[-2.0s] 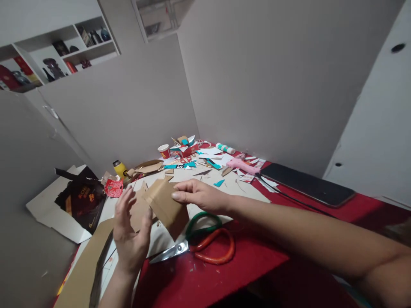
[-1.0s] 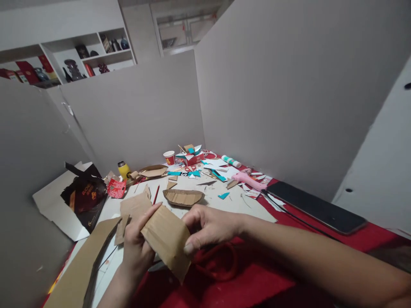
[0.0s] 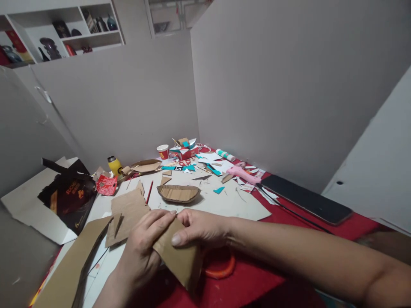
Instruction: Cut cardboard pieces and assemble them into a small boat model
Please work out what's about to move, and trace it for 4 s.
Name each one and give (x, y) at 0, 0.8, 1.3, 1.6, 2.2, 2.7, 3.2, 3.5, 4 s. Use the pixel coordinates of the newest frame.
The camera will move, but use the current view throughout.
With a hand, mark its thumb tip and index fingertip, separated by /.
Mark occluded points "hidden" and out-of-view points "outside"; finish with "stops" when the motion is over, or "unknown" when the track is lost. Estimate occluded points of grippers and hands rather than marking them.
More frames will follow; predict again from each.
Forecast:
folded rectangular cardboard strip: (178, 253) (174, 211) (166, 210) (179, 224) (180, 222) (187, 233) (181, 247) (181, 241) (179, 234)
left hand: (165, 235)/(176, 214) (165, 215)/(171, 226) (159, 216)/(167, 209) (156, 221)/(166, 213) (160, 222)/(162, 213) (159, 223)/(168, 214) (157, 233)/(168, 224) (157, 232)/(166, 214) (158, 224)/(159, 207)
right hand: (176, 246)/(167, 245) (166, 220)/(168, 221) (167, 219)/(163, 214) (170, 221)/(169, 214) (173, 215)/(166, 209) (174, 215)/(171, 214) unknown

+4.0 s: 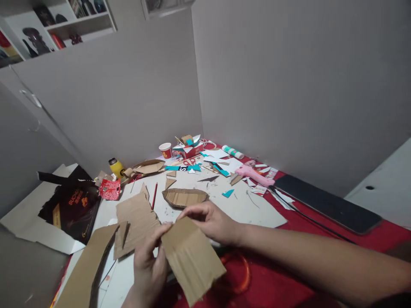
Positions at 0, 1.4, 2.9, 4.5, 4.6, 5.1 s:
folded rectangular cardboard strip: (191, 256) (172, 178) (191, 236) (183, 201) (185, 199) (186, 181)
left hand: (167, 242)/(168, 225) (177, 202)/(171, 197) (179, 230)/(188, 208) (175, 209)/(179, 193) (175, 206)/(179, 188) (174, 194)/(175, 191)
right hand: (181, 219)/(179, 223) (195, 181)/(192, 180) (192, 228)/(194, 231) (186, 218)/(181, 202) (187, 210)/(184, 198) (189, 178)/(185, 180)

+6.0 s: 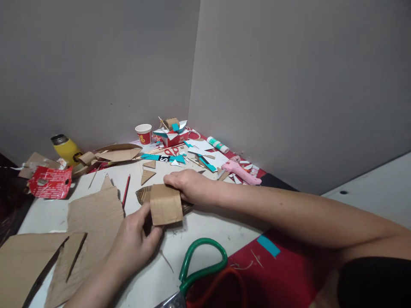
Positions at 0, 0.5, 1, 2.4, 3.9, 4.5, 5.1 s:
folded rectangular cardboard strip: (166, 204) (163, 200) (165, 195) (165, 198) stops
cardboard boat hull: (161, 201) (165, 201) (169, 202) (163, 201) (167, 209) (166, 209) (162, 206)
left hand: (159, 223)/(163, 214) (162, 211)/(165, 208) (164, 208)/(158, 214) (163, 205)/(161, 192) (162, 206)/(161, 201) (159, 219)/(160, 205) (158, 217)/(165, 212)
right hand: (176, 192)/(169, 191) (175, 191)/(166, 189) (174, 190)/(156, 183) (172, 216)/(162, 192) (184, 215)/(181, 207) (177, 212)/(177, 212) (177, 214)/(178, 213)

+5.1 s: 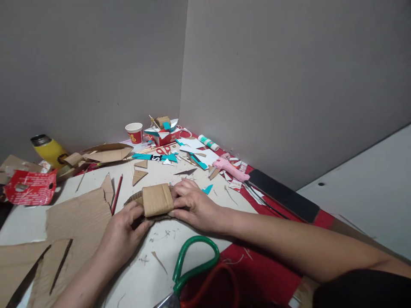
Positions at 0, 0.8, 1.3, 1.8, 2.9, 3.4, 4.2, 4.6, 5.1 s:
folded rectangular cardboard strip: (157, 199) (155, 199) (158, 197) (159, 197) (162, 195) (156, 196) (177, 185) (174, 205) (170, 210)
cardboard boat hull: (154, 207) (165, 210) (160, 213) (162, 209) (164, 209) (165, 210) (164, 210) (156, 210) (151, 212)
left hand: (150, 219)/(157, 213) (149, 222)/(156, 215) (155, 222)/(158, 214) (155, 224)/(162, 212) (157, 221)/(163, 212) (152, 220)/(163, 212) (149, 224)/(152, 227) (151, 224)/(152, 229) (157, 239)/(154, 225)
right hand: (169, 215)/(170, 213) (182, 199)/(171, 187) (181, 208)/(164, 199) (187, 204)/(181, 201) (180, 205)/(176, 200) (166, 183)/(150, 171) (162, 196)/(163, 187) (172, 200)/(173, 199) (176, 199)/(174, 200)

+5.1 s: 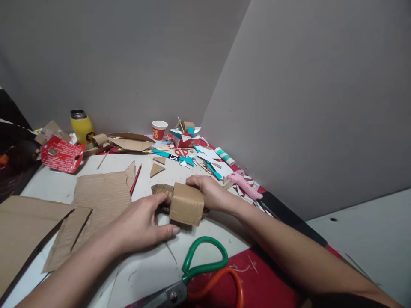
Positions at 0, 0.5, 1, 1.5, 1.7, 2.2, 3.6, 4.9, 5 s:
folded rectangular cardboard strip: (187, 204) (187, 192) (189, 192) (188, 195) (188, 194) (186, 194) (188, 204) (191, 211) (192, 212)
cardboard boat hull: (171, 200) (180, 203) (180, 202) (179, 203) (179, 203) (178, 202) (179, 211) (171, 213) (170, 215)
left hand: (174, 226)/(172, 213) (176, 202)/(173, 211) (174, 205)/(172, 207) (173, 208)/(170, 212) (174, 212)/(171, 212) (171, 207)/(170, 211) (173, 224)/(178, 226) (166, 197)/(168, 201) (167, 198)/(167, 202)

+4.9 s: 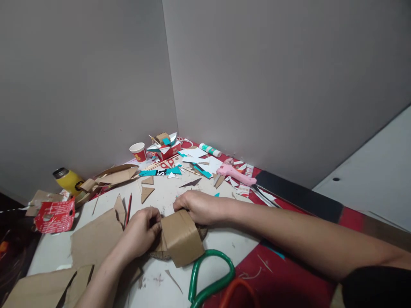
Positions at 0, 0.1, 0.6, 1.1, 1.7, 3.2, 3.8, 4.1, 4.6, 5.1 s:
folded rectangular cardboard strip: (180, 235) (181, 235) (186, 166) (179, 167) (169, 169) stops
cardboard boat hull: (167, 241) (167, 243) (153, 198) (160, 198) (174, 217) (165, 215) (170, 231) (164, 222) (179, 225) (185, 245)
left hand: (159, 225)/(161, 229) (159, 226)/(161, 230) (143, 200)/(143, 201) unknown
right hand: (187, 217)/(183, 223) (186, 218)/(182, 223) (181, 175)/(184, 177) (169, 189)/(166, 183) (169, 204)/(163, 192) (173, 201)/(168, 190) (170, 201)/(164, 195) (174, 198)/(170, 193) (172, 198)/(169, 192) (169, 205)/(172, 206)

